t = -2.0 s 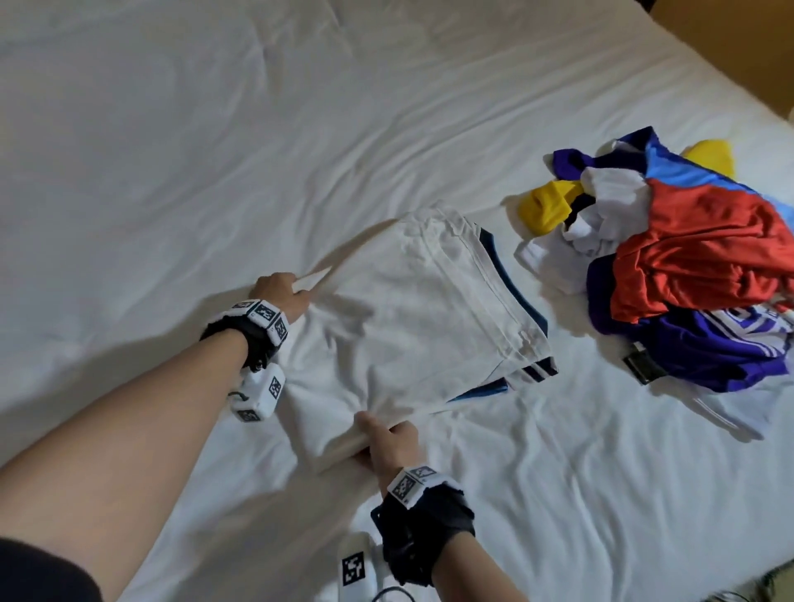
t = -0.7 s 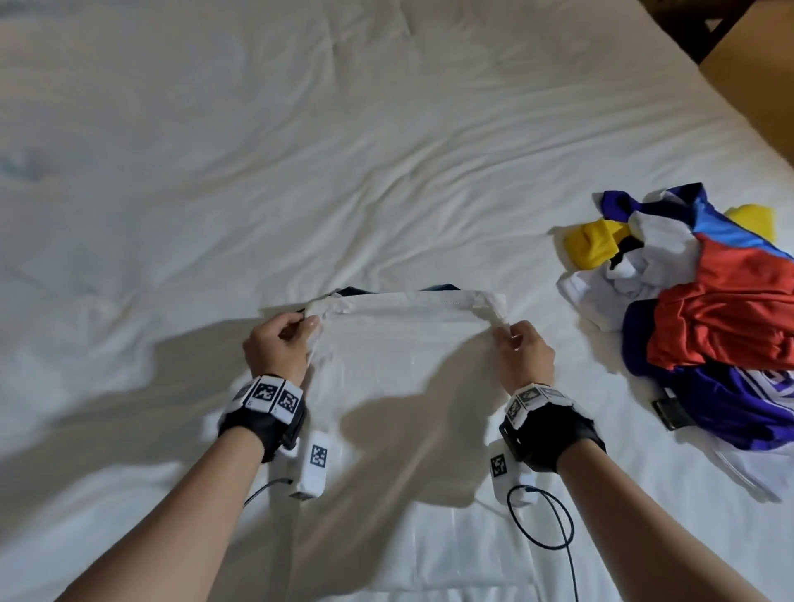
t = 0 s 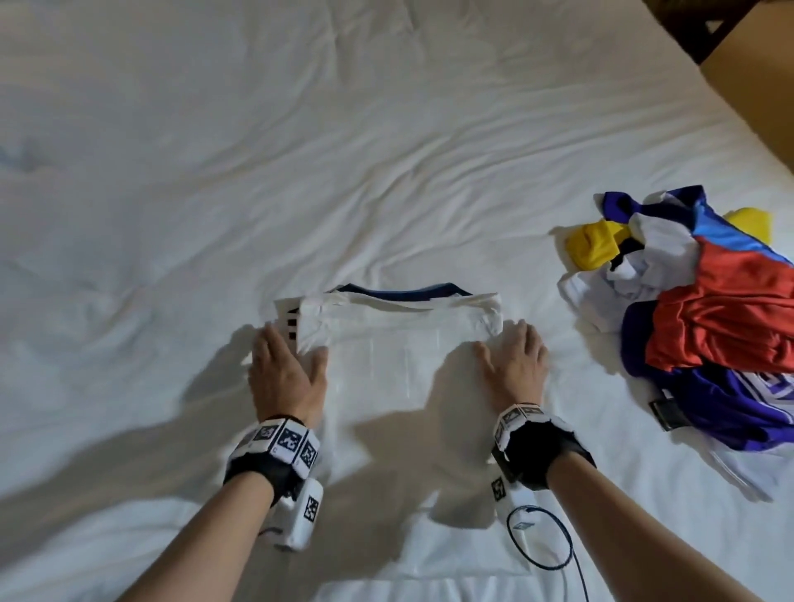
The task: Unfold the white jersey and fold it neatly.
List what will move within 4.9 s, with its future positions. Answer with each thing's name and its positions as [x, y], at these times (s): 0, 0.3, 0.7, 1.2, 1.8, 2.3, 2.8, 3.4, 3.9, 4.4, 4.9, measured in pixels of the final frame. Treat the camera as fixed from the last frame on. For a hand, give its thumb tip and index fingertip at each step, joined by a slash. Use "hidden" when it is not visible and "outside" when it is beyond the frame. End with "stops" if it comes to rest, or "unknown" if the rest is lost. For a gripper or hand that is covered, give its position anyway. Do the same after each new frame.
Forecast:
white bwin jersey: [403, 428] [406, 423] [359, 120] [328, 315] [330, 325] [327, 330] [356, 339] [371, 367] [459, 357] [466, 349] [447, 348]
left hand: [322, 349]/[272, 327] [330, 336]/[313, 336] [195, 119]/[183, 93] [248, 430]/[258, 401] [251, 411]/[244, 416] [268, 423]/[266, 429] [353, 370]/[333, 358] [437, 326]/[450, 305] [468, 270]/[463, 251] [414, 274]/[388, 286] [372, 292]/[358, 304]
right hand: [477, 341]/[520, 321] [474, 323]/[480, 328] [523, 102]/[526, 71] [466, 383]/[450, 361] [454, 343]/[456, 349] [425, 377]/[435, 377] [441, 391]/[441, 408] [360, 411]/[375, 438] [536, 371]/[553, 372] [556, 402]/[556, 422] [401, 424]/[409, 433]

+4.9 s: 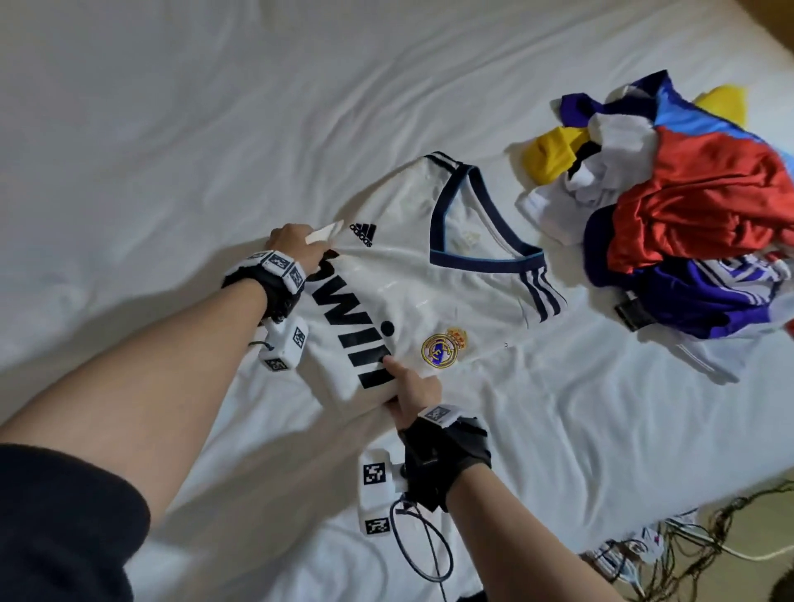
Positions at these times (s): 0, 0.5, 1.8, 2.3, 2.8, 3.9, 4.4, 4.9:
white bwin jersey: [409, 285] [349, 362] [362, 359] [361, 358] [362, 365] [180, 465] outside outside
left hand: [328, 242]/[316, 256] [281, 419]/[286, 445] [241, 297]/[247, 321] [271, 393]/[277, 415] [284, 452]/[282, 475] [167, 457]/[142, 383] outside outside
right hand: [371, 362]/[383, 370] [443, 387]/[445, 394] [456, 272]/[463, 304] [462, 346]/[478, 378] [478, 424]/[487, 437] [347, 433]/[319, 369] outside outside

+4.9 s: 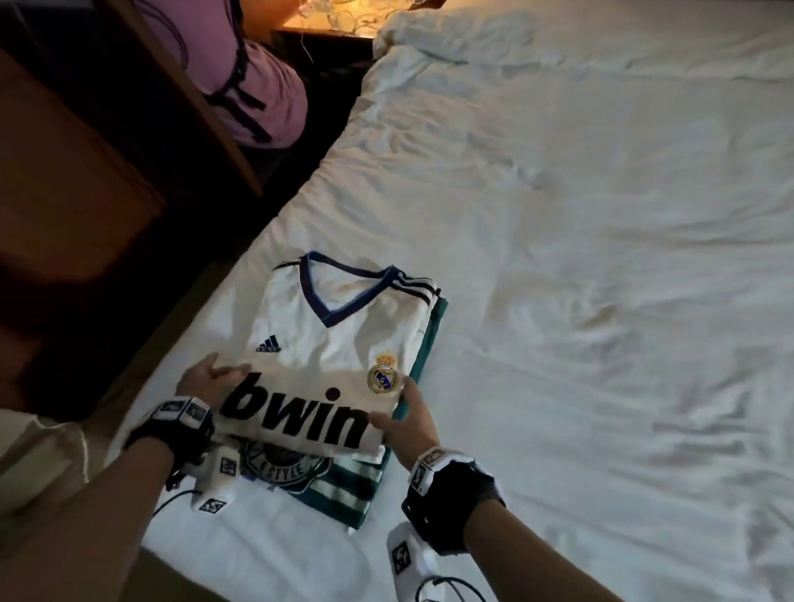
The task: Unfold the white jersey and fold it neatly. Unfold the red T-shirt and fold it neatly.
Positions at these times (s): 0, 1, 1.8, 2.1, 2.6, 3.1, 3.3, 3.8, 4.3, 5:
white bwin jersey: [329, 357] [300, 384] [304, 386] [306, 388] [495, 450] stops
left hand: [247, 371]/[229, 363] [218, 416]/[210, 422] [233, 381]/[225, 405] [213, 419]/[204, 416] [510, 363]/[509, 358] outside outside outside unknown
right hand: [357, 414]/[388, 374] [347, 484]/[344, 492] [362, 419]/[371, 427] [345, 506]/[346, 501] [581, 444]/[582, 439] outside outside unknown

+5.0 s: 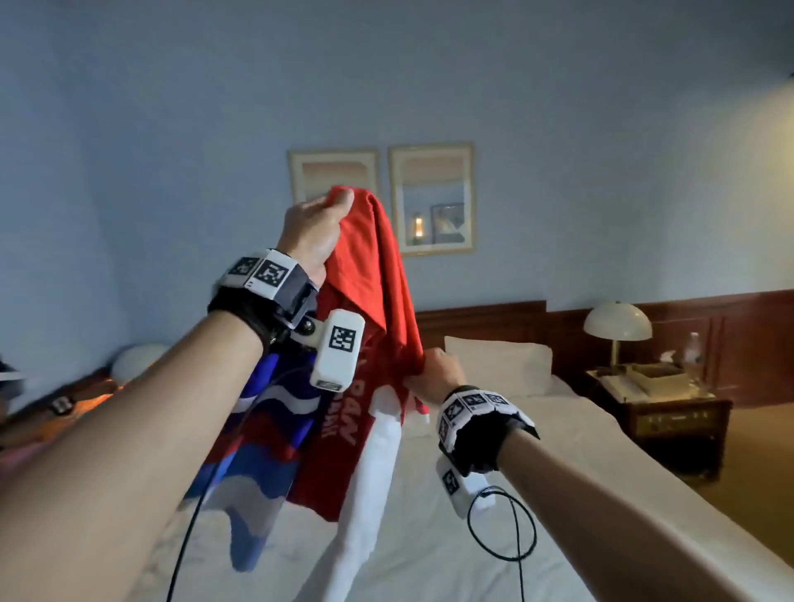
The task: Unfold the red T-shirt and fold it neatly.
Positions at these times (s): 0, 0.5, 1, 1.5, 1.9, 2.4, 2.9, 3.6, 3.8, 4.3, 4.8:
red Harapan T-shirt: [335, 397] [434, 447] [431, 396] [442, 415] [411, 449] [394, 446] [405, 443] [427, 528] outside outside outside
left hand: [355, 190]/[359, 198] [416, 337]/[389, 316] [336, 251]/[349, 244] [345, 301]/[359, 288] [306, 272]/[296, 264] [276, 258]/[286, 274] [291, 255]/[291, 277] [310, 371]/[314, 381] [284, 461]/[288, 471] [237, 477]/[242, 488] outside
right hand: [402, 378]/[410, 372] [390, 266]/[374, 272] [470, 277]/[486, 279] [436, 258]/[446, 239] [477, 268]/[486, 270] [478, 234]/[479, 247] [489, 223]/[487, 238] [489, 318]/[515, 332] [459, 392]/[464, 406] [387, 426]/[382, 420] [553, 586]/[527, 582]

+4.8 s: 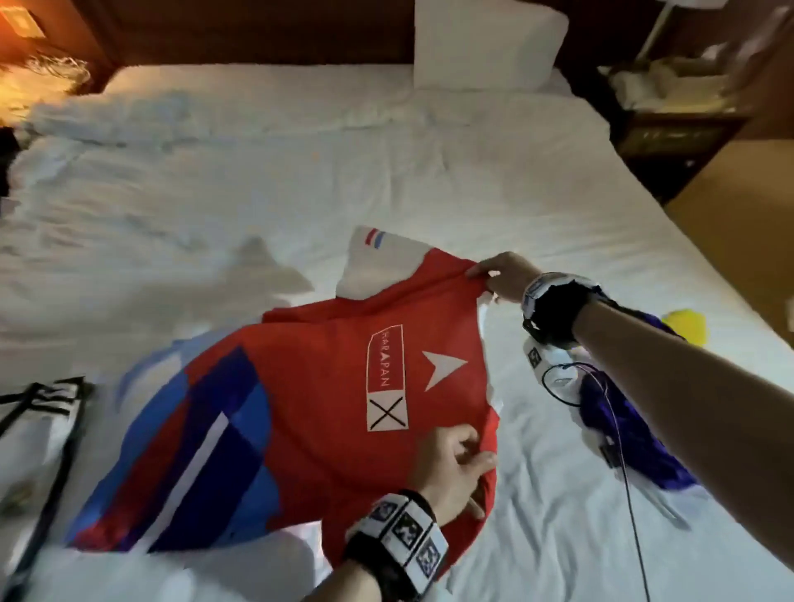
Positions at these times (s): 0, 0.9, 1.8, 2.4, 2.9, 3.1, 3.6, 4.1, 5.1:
red Harapan T-shirt: [310, 416] [377, 420] [394, 380] [356, 380] [352, 382] [359, 384] [353, 396] [346, 401] [354, 410]
left hand: [493, 456]/[481, 464] [531, 431]/[534, 435] [420, 272]/[420, 263] [253, 300]/[244, 304] [227, 289]/[223, 294] [226, 296]/[220, 318] [224, 363]/[214, 368] [191, 422]/[178, 458] [338, 550]/[338, 506]
right hand: [496, 282]/[464, 278] [535, 335]/[536, 337] [484, 257]/[486, 252] [330, 299]/[333, 298] [329, 284]/[329, 285] [320, 302]/[320, 287] [218, 560]/[206, 516] [247, 564]/[227, 512] [399, 591]/[401, 506]

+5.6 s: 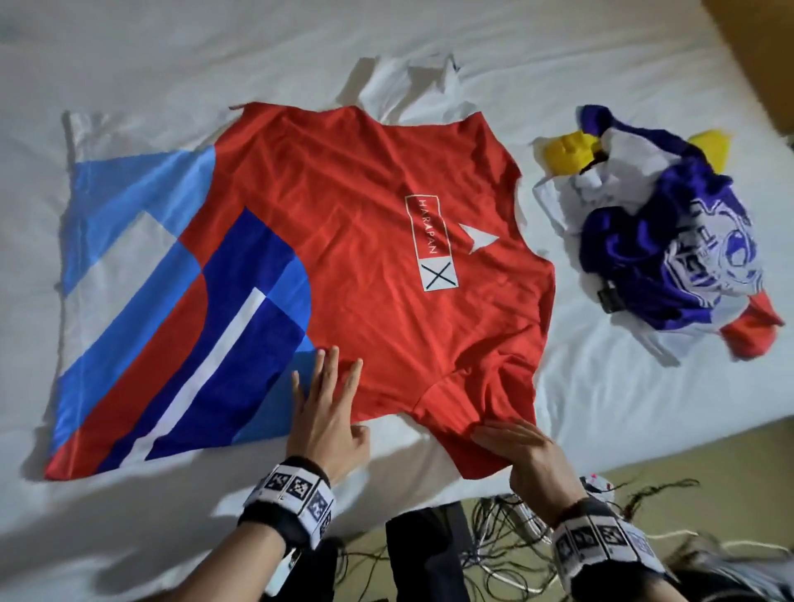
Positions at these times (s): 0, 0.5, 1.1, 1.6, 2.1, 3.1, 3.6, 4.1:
red Harapan T-shirt: [316, 273] [327, 271] [333, 269] [329, 282] [324, 261] [357, 223] stops
left hand: [355, 429]/[358, 362] [441, 432]/[435, 441] [453, 449]/[434, 449] [422, 299]/[409, 269] [401, 223]/[376, 194] [392, 78]/[370, 85] [373, 62]/[372, 61] [375, 57]/[368, 60]
right hand: [519, 461]/[469, 432] [508, 457]/[490, 455] [537, 360]/[537, 362] [551, 287]/[553, 279] [484, 188]/[509, 168] [438, 70]/[446, 83] [449, 43]/[455, 57] [465, 95]/[471, 77]

